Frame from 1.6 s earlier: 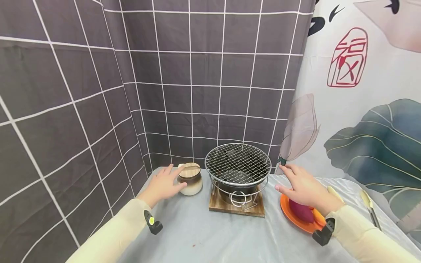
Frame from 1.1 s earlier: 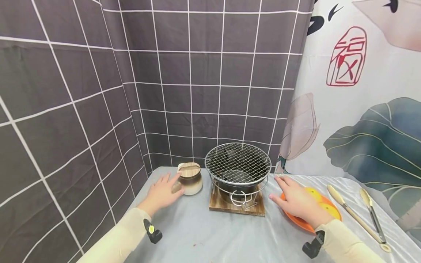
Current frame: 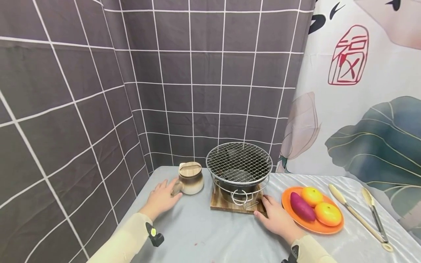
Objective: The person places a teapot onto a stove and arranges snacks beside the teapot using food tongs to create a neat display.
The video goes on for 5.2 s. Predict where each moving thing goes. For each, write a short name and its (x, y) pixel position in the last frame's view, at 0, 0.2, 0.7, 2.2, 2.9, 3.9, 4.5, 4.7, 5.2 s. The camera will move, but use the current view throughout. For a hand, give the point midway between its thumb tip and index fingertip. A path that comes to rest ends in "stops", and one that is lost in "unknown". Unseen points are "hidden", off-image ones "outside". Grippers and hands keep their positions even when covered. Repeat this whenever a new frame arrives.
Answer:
brown and cream ceramic teapot with side handle: (191, 179) (191, 179) (191, 179) (191, 179) (193, 178) (189, 162) (188, 153) (188, 151) (194, 145)
left hand: (181, 186) (180, 186) (179, 186) (183, 188) (184, 188) (180, 172) (179, 162) (180, 159) (185, 152)
right hand: (261, 204) (259, 207) (256, 214) stops

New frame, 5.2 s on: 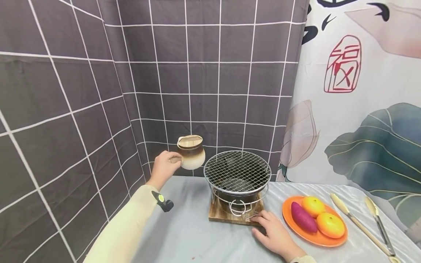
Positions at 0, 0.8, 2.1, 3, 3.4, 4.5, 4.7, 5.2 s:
brown and cream ceramic teapot with side handle: (191, 153) (204, 144) (223, 145) (226, 148) stops
left hand: (183, 160) (195, 151) (215, 151) (217, 154) stops

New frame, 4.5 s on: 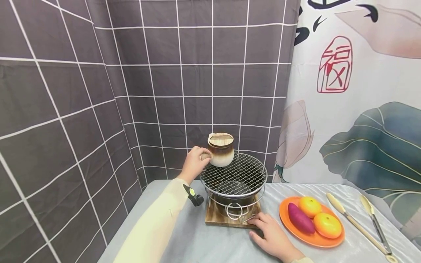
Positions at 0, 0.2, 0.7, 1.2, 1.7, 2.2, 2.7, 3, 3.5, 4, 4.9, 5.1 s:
left hand: (213, 157) (212, 157) (212, 157) (211, 156) (208, 156) (203, 158) (197, 164) (195, 167) (197, 181) (201, 194) (210, 207) (213, 210)

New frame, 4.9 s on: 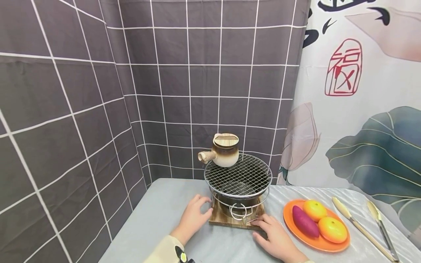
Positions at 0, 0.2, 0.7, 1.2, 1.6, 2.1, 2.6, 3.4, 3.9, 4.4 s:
left hand: (214, 207) (217, 209) (227, 216) (234, 222) (234, 226) stops
right hand: (256, 231) (256, 231) (256, 231) (256, 231) (256, 231) (255, 231) (255, 231) (289, 211) (321, 206) (349, 209)

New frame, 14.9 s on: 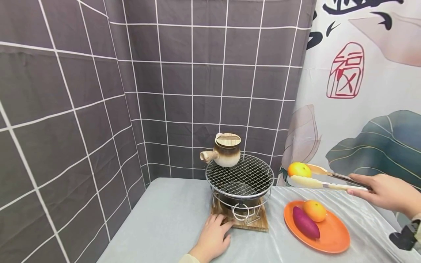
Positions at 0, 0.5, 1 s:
metal food tongs with cream tips: (330, 180) (316, 173) (304, 168)
orange mandarin: (299, 172) (288, 167) (278, 163)
right hand: (354, 186) (338, 178) (324, 172)

